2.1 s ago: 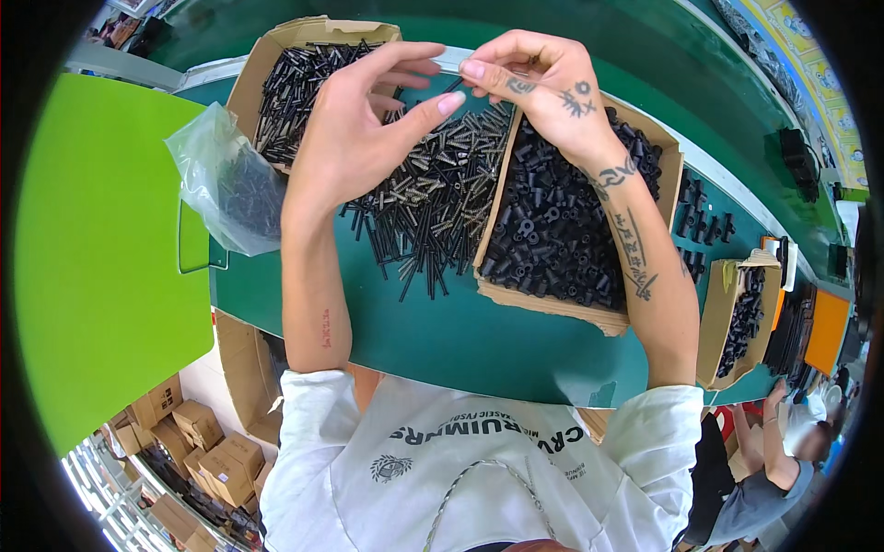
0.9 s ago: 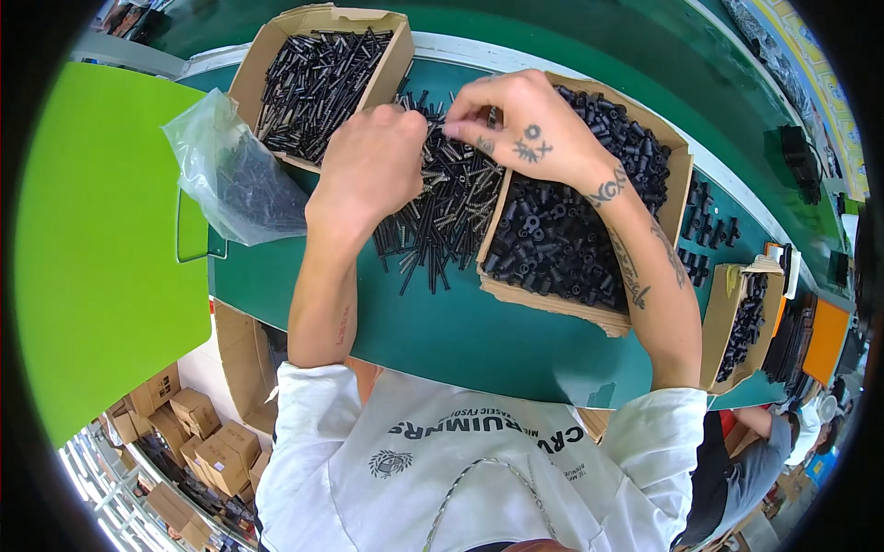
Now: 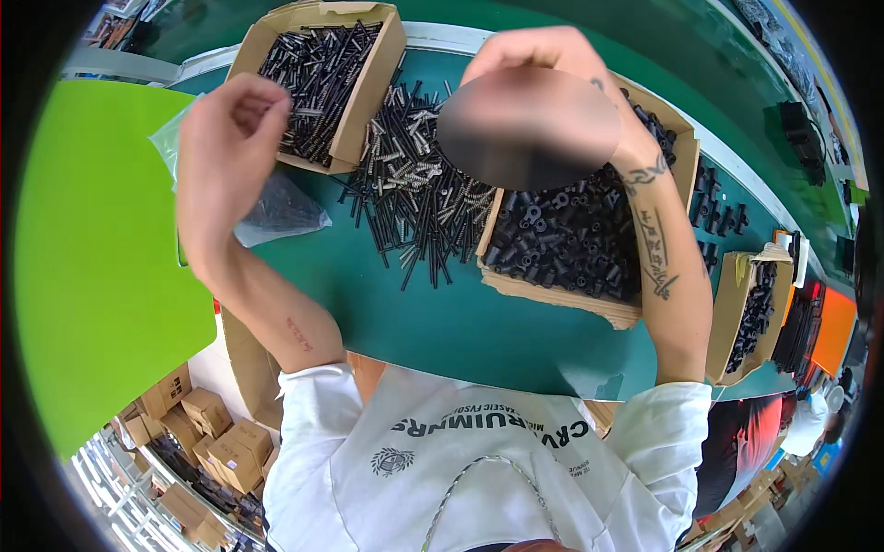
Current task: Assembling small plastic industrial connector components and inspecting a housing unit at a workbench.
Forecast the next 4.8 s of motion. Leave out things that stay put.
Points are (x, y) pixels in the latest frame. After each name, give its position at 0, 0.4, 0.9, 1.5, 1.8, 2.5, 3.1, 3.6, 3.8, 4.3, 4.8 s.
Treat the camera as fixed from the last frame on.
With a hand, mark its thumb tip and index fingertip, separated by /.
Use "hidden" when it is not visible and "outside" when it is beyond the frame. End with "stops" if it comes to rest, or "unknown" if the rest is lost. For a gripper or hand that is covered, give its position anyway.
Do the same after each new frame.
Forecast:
thin black pin: hidden hidden hidden (469, 73) (470, 62) (474, 68) (441, 105) (453, 80) (461, 81) (442, 68) (420, 83)
small metal spring: hidden hidden hidden (440, 89) (448, 82) (461, 91) (444, 99) (458, 74) (464, 75) hidden hidden
small metal spring: hidden hidden hidden hidden hidden hidden hidden hidden (445, 77) (430, 63) (400, 79)
left hand: (290, 108)/(289, 101) (320, 123)/(314, 120) (410, 126)/(415, 110) (431, 102)/(440, 79) (446, 93)/(448, 67) (457, 89)/(464, 63) (442, 79)/(435, 42) (440, 68)/(435, 46) (457, 90)/(451, 53) (431, 77)/(419, 44) (407, 94)/(386, 47)
right hand: (461, 122)/(464, 106) (459, 78)/(460, 69) (465, 71)/(464, 63) (483, 35)/(485, 30) (495, 21)/(496, 13) (495, 22)/(498, 20) (456, 76)/(451, 64) (488, 43)/(475, 40) (474, 46)/(471, 46) (465, 105)/(438, 87) (449, 132)/(443, 120)

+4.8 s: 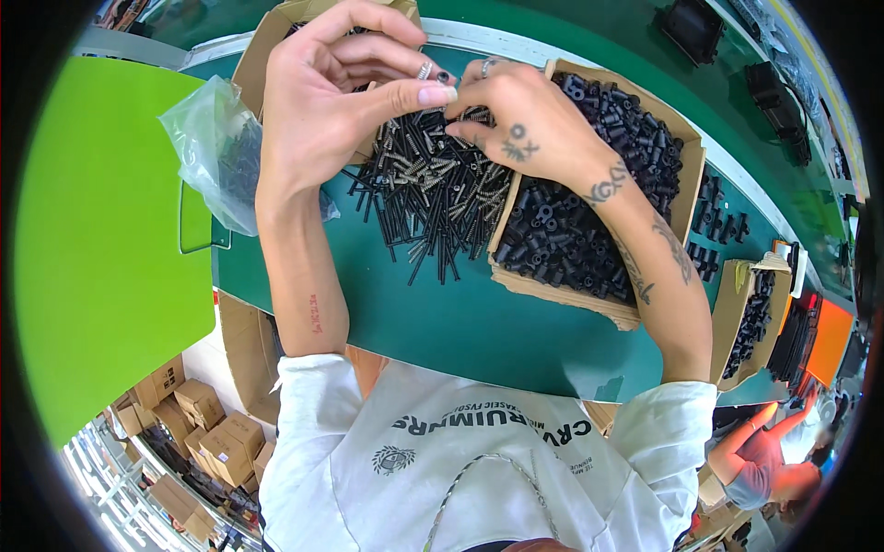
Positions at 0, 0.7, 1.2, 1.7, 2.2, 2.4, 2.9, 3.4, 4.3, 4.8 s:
black plastic housing: (691, 30) (691, 30) (691, 30) (691, 30) (691, 30) (691, 30) (691, 30) (691, 30) outside outside
thin black pin: (443, 77) (473, 106) hidden hidden hidden hidden hidden (438, 76) hidden hidden
thin black pin: hidden hidden hidden (511, 82) (479, 96) (475, 97) (476, 90) (432, 65) hidden hidden
small metal spring: (424, 72) (455, 98) (455, 102) (460, 103) (471, 102) (471, 100) (472, 93) (448, 64) hidden hidden
left hand: (430, 88)/(412, 39) (464, 116)/(461, 72) (465, 122)/(459, 77) (468, 118)/(462, 74) (480, 111)/(471, 66) (476, 115)/(475, 55) (483, 110)/(466, 60) (405, 65)/(403, 57) (379, 38)/(378, 47) (432, 21)/(419, 30)
right hand: (464, 129)/(458, 116) (464, 125)/(464, 115) (505, 74)/(497, 79) (498, 86)/(482, 59) (505, 88)/(493, 46) (491, 109)/(483, 74) (490, 96)/(485, 82) (469, 68)/(464, 60) (619, 17)/outside (645, 35)/(650, 15)

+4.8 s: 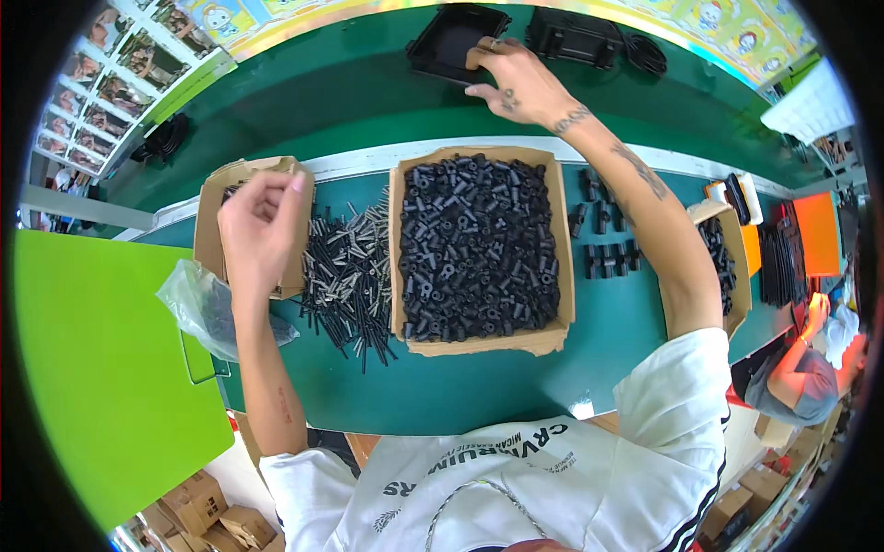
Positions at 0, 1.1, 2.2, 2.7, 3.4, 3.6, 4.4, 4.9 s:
black plastic housing: (456, 44) (547, 395) (539, 379) (542, 379) (543, 397) (531, 376) hidden hidden
assembled black T-connector: (634, 255) (635, 251) (598, 374) (598, 372) (606, 404) (621, 398) hidden hidden
left hand: (297, 180)/(295, 187) (499, 431)/(538, 394) (502, 416)/(542, 382) (508, 412)/(544, 379) (509, 432)/(546, 407) (501, 422)/(537, 407) (443, 409)/(430, 418) (430, 402)/(420, 408)
right hand: (478, 85)/(475, 65) (641, 268)/(649, 252) (609, 401)/(610, 380) (609, 392)/(603, 376) (610, 433)/(609, 383) (611, 435)/(632, 370) (421, 23)/(420, 0) (422, 5)/outside

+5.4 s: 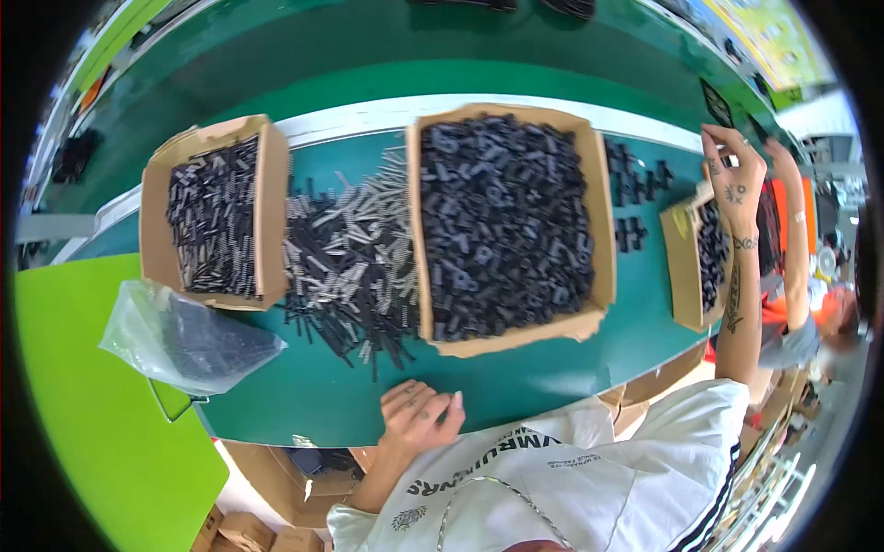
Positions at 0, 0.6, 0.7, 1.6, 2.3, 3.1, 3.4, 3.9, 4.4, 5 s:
black connector center barrel: hidden hidden hidden (635, 206) (599, 205) (603, 206) (591, 206) (549, 168) (556, 179) (550, 178)
black connector end piece: hidden hidden hidden (554, 206) (569, 205) (567, 209) (565, 205) (515, 173) (524, 183) (519, 180)
left hand: (453, 394)/(446, 403) (547, 249)/(562, 210) (542, 245)/(541, 224) (555, 215)/(548, 204) (568, 217)/(575, 176) (577, 222)/(555, 201) (580, 218)/(561, 200) (531, 187)/(516, 165) (543, 192)/(524, 174) (540, 189)/(519, 172)
right hand: (709, 138)/(707, 128) (691, 215)/(694, 204) (685, 218)/(691, 209) (628, 228)/(640, 185) (593, 229)/(618, 184) (604, 212)/(630, 214) (589, 215)/(614, 215) (569, 219)/(564, 198) (551, 229)/(543, 204) (536, 249)/(528, 227)

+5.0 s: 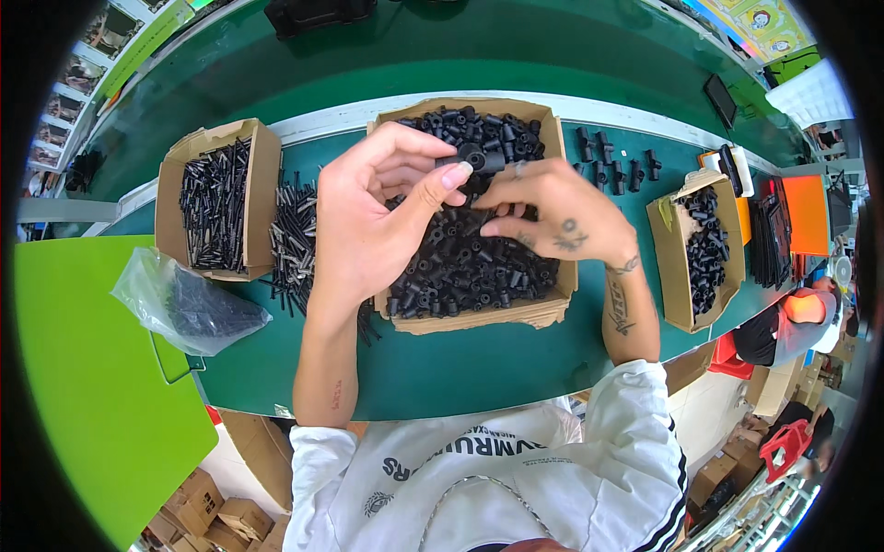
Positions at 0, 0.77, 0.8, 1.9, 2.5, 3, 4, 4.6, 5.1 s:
black connector center barrel: (478, 159) (491, 159) (490, 160) (464, 176) (479, 164) (493, 218) (406, 256) (487, 199) (625, 142)
black connector end piece: (447, 163) (462, 167) (461, 167) (438, 179) (452, 169) (468, 210) (423, 283) (492, 226) (625, 152)
black connector end piece: hidden (517, 161) (516, 162) (493, 182) (505, 168) (516, 235) (381, 231) (478, 174) (623, 132)
left hand: (465, 169)/(450, 156) (469, 176)/(458, 156) (468, 176)/(457, 156) (486, 183)/(479, 160) (474, 177)/(470, 151) (494, 226)/(485, 188) (558, 259)/(536, 150) (530, 204)/(525, 148) (469, 196)/(467, 165)
right hand: (494, 235)/(485, 213) (515, 177)/(491, 173) (513, 178)/(490, 174) (517, 189)/(522, 156) (509, 184)/(511, 148) (525, 276)/(501, 169) (532, 313)/(560, 80) (579, 214)/(615, 76) (630, 161)/(623, 113)

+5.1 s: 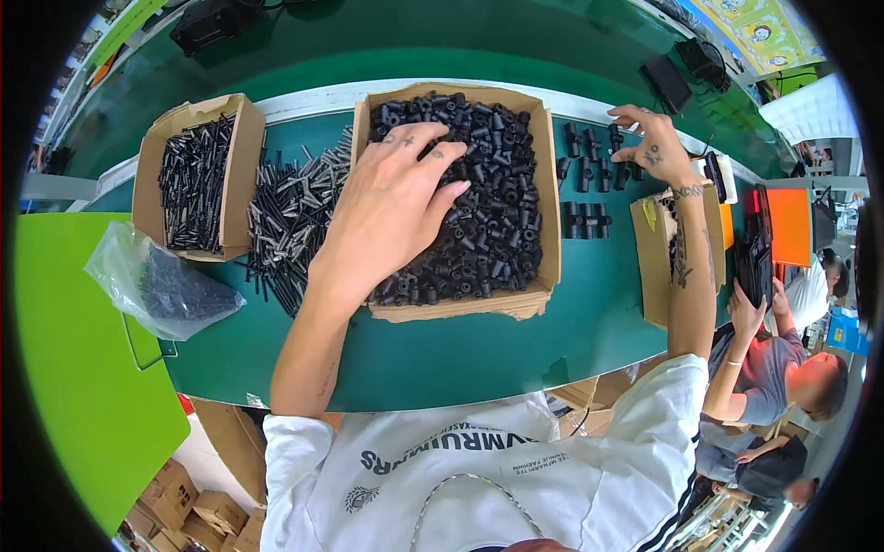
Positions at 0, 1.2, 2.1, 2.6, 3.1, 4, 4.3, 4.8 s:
black connector center barrel: hidden hidden (513, 181) (528, 176) (488, 149) (490, 147) (489, 143) (483, 137)
black connector end piece: hidden hidden (489, 176) (509, 177) (458, 147) (466, 143) (464, 140) (455, 135)
black connector end piece: hidden hidden hidden hidden hidden hidden (474, 201) (509, 141)
left hand: (456, 182)/(455, 151) (449, 179)/(458, 164) (483, 191)/(493, 156) (493, 191)/(509, 172) (458, 160)/(453, 129) (463, 157)/(460, 141) (460, 153)/(458, 142) (448, 144)/(445, 131)
right hand: (617, 160)/(613, 112) (693, 219)/(701, 210) (534, 178)/(510, 179) (542, 139)/(508, 197) (501, 180)/(511, 171) (477, 212)/(479, 193) (477, 214)/(473, 195) (513, 156)/(512, 137)

